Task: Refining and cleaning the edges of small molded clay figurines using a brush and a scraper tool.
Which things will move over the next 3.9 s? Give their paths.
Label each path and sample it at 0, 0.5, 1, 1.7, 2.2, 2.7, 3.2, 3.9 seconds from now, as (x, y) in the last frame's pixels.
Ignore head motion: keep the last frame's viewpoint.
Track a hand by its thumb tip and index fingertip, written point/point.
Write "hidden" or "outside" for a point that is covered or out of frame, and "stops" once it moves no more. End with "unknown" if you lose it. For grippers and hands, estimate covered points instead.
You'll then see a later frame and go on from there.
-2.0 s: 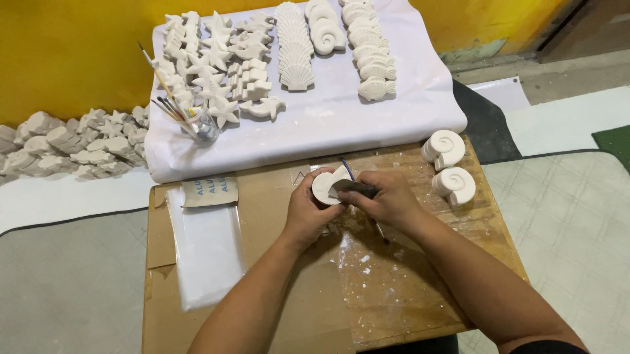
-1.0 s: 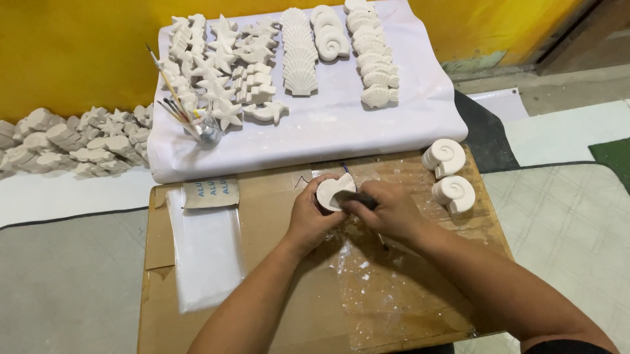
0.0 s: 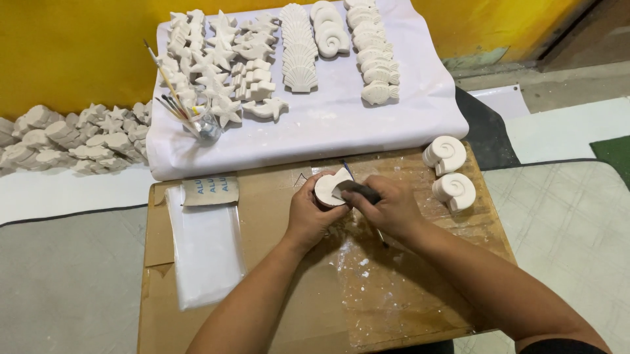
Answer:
white spiral shell figurine: (332, 189) (329, 188) (324, 186) (320, 185) (322, 187) (324, 189) (327, 189) (329, 191)
dark flat scraper tool: (356, 191) (355, 186) (354, 180) (339, 194) (350, 179) (350, 181) (349, 190) (351, 183)
left hand: (352, 208)/(334, 176) (351, 202)/(328, 175) (343, 196)/(315, 174) (334, 196)/(309, 175) (340, 197)/(311, 176) (345, 200)/(318, 177) (347, 205)/(321, 177) (349, 206)/(322, 178)
right hand: (347, 195)/(365, 199) (342, 193)/(365, 200) (344, 184)/(366, 196) (329, 196)/(351, 206) (338, 182)/(363, 195) (340, 184)/(362, 194) (338, 193)/(355, 194) (339, 187)/(358, 192)

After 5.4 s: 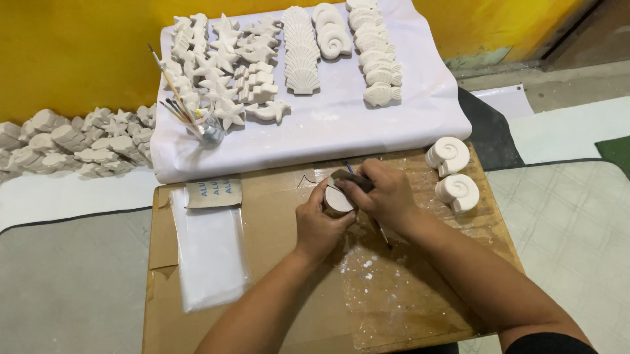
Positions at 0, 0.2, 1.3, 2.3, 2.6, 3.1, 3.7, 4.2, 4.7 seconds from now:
dark flat scraper tool: (352, 180) (349, 189) (348, 198) (345, 200) (348, 199) (353, 192) (351, 190) (350, 182) (353, 176)
right hand: (342, 182)/(362, 182) (338, 189)/(359, 187) (339, 203)/(355, 198) (334, 204)/(353, 201) (340, 202)/(360, 200) (342, 195)/(361, 194) (340, 192)/(357, 191) (339, 185)/(361, 189) (340, 180)/(364, 184)

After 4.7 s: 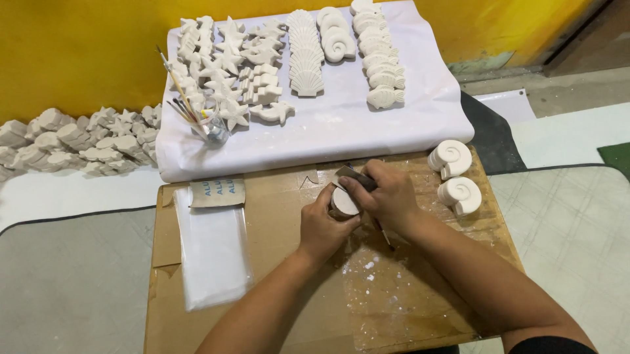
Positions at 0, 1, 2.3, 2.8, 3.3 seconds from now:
dark flat scraper tool: (356, 178) (352, 186) (348, 200) (353, 192) (359, 177)
right hand: (343, 181)/(367, 186) (342, 188)/(364, 194) (336, 204)/(358, 205) (341, 195)/(362, 199) (346, 179)/(370, 186)

